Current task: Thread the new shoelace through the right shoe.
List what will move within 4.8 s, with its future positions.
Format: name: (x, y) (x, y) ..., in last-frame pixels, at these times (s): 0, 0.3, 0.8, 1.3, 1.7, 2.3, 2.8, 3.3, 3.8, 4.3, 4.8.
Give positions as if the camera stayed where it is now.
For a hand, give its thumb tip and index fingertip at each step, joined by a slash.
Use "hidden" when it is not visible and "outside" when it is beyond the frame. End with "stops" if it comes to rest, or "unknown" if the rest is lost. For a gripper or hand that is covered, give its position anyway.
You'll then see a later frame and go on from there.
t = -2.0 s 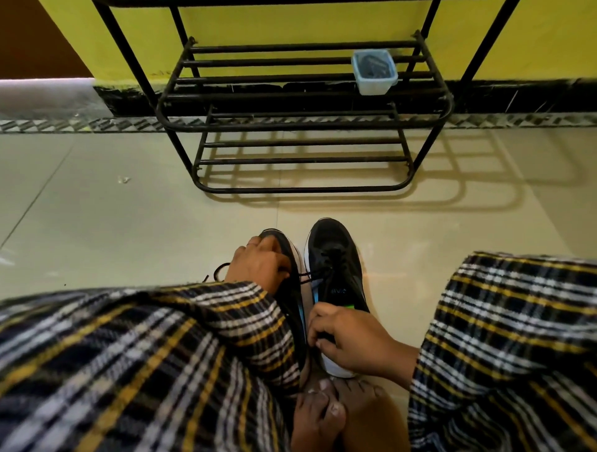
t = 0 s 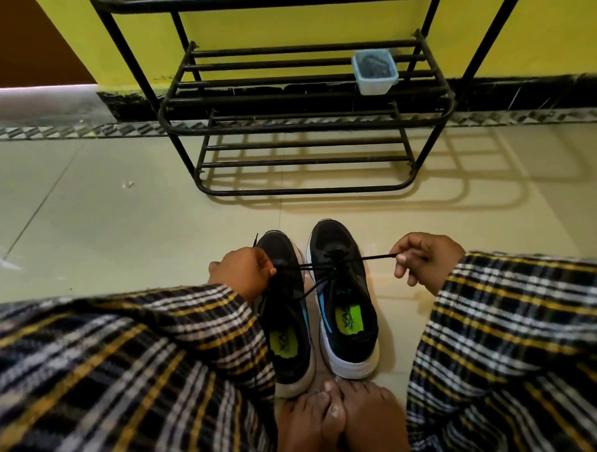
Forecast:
black shoelace: (336, 263) (341, 262) (323, 263) (342, 287) (343, 290) (345, 291) (343, 290) (342, 288) (342, 284) (346, 277) (367, 244)
left hand: (274, 264)/(271, 264) (338, 265)/(347, 256) (314, 258)/(322, 255) (339, 285)/(342, 284) (337, 290)/(337, 295) (338, 290)/(336, 295) (336, 289)/(336, 294) (334, 285)/(330, 298) (338, 276)/(329, 295) (330, 291)/(323, 268) (335, 312)/(316, 258)

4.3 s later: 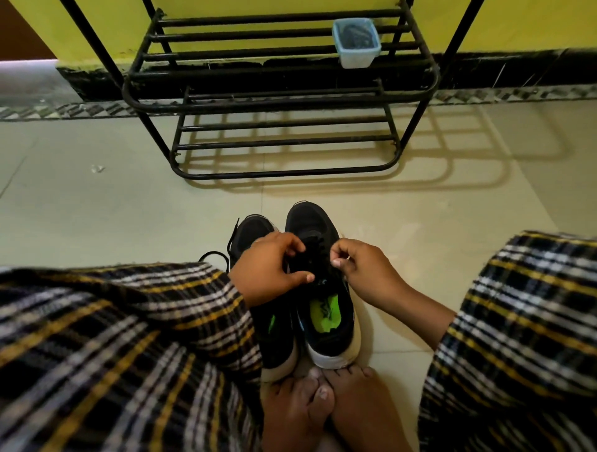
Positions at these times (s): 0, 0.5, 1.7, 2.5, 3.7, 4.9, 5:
black shoelace: (328, 260) (347, 224) (348, 219) (342, 256) (312, 270) stops
left hand: (312, 275)/(305, 251) (317, 295)/(298, 241) (322, 303)/(297, 243) (315, 271)/(310, 268) (310, 270)/(307, 271) (305, 264)/(308, 270) (304, 262)/(306, 269)
right hand: (336, 261)/(333, 264) (362, 183)/(360, 189) (362, 186)/(355, 198) (377, 217)/(369, 208) (314, 266)/(317, 268) (315, 271)/(318, 267) (316, 271)/(321, 266)

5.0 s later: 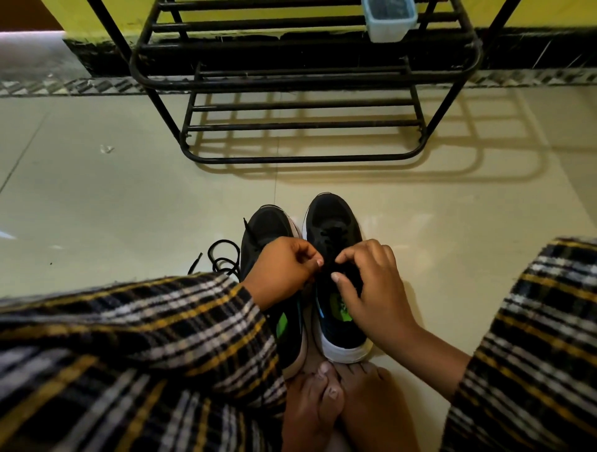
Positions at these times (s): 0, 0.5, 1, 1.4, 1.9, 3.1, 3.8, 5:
black shoelace: (328, 263) (313, 259) (302, 267) (303, 271) (309, 266) (307, 247) (315, 251) (342, 257)
left hand: (319, 257)/(321, 265) (269, 201)/(280, 214) (225, 241)/(223, 245) (217, 286)/(212, 298) (260, 260)/(284, 250) (304, 231)/(318, 211) (282, 218)/(297, 202) (315, 231)/(318, 219)
right hand: (333, 269)/(338, 262) (315, 344)/(315, 305) (307, 330)/(307, 284) (309, 334)/(305, 283) (310, 338)/(304, 282) (306, 271)/(302, 248) (349, 253)/(340, 268) (364, 262)/(374, 273)

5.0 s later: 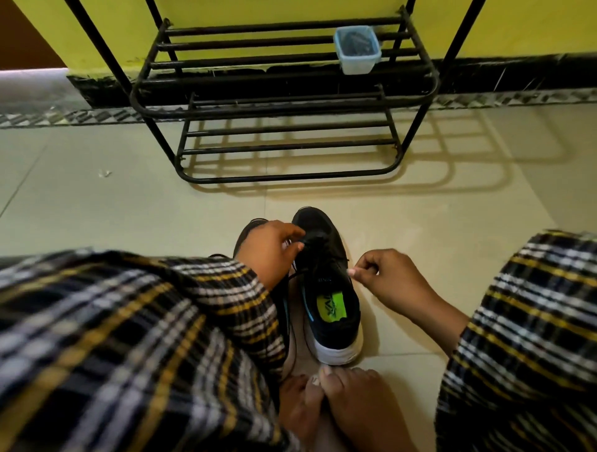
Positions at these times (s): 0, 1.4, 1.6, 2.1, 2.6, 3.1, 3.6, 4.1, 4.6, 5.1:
black shoelace: (326, 263) (330, 270) (331, 270) (328, 271) (331, 270) (331, 272) (332, 275) (333, 275) (338, 261) (337, 266)
left hand: (300, 240)/(304, 229) (329, 268)/(325, 268) (330, 270)/(325, 269) (320, 275)/(314, 277) (328, 271)/(323, 273) (327, 269)/(327, 268) (330, 271)/(328, 277) (328, 273)/(330, 276) (320, 291)/(304, 248) (321, 291)/(294, 241)
right hand: (346, 267)/(356, 277) (338, 280)/(344, 286) (337, 279)/(343, 284) (337, 278)/(335, 276) (338, 279)/(338, 278) (336, 282)/(335, 273) (334, 284)/(334, 272) (336, 274)/(335, 268) (348, 247)/(346, 253) (344, 248)/(338, 234)

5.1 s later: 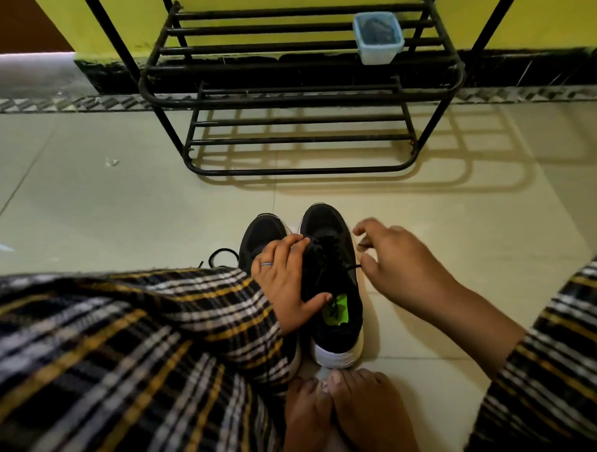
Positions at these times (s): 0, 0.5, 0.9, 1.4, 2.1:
black shoelace: (350, 267) (362, 246) (357, 264) (345, 259) (330, 256)
left hand: (332, 291)/(305, 238) (331, 292)/(307, 246) (322, 277)/(318, 273) (310, 290)/(302, 239) (321, 256)/(331, 248)
right hand: (358, 248)/(352, 233) (386, 212)/(377, 216) (384, 229)/(377, 207) (359, 256)/(351, 256) (333, 255)/(328, 261)

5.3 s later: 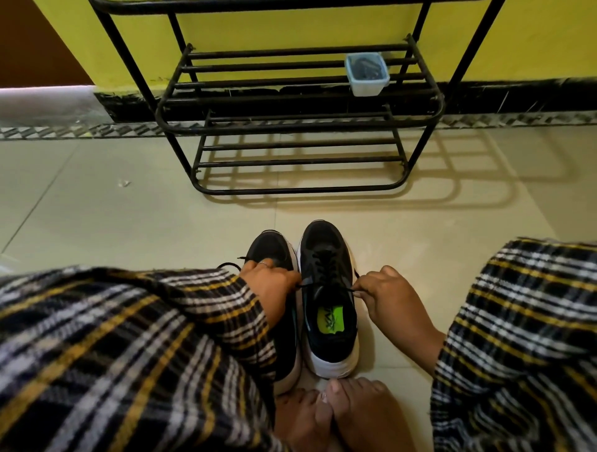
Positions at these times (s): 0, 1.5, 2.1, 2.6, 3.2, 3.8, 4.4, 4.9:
black shoelace: (327, 285) (329, 260) (327, 265) (326, 267) (325, 263) (331, 264) (330, 269) (336, 271)
left hand: (288, 277)/(302, 269) (317, 261)/(331, 252) (332, 276)/(325, 263) (330, 270)/(330, 266) (328, 268)/(325, 258) (329, 261)/(327, 259) (331, 275)/(330, 252) (333, 274)/(337, 262)
right hand: (354, 282)/(344, 275) (340, 256)/(327, 242) (328, 263)/(328, 260) (328, 268)/(324, 263) (336, 267)/(327, 265) (335, 261)/(329, 266) (331, 273)/(331, 269) (332, 272)/(342, 269)

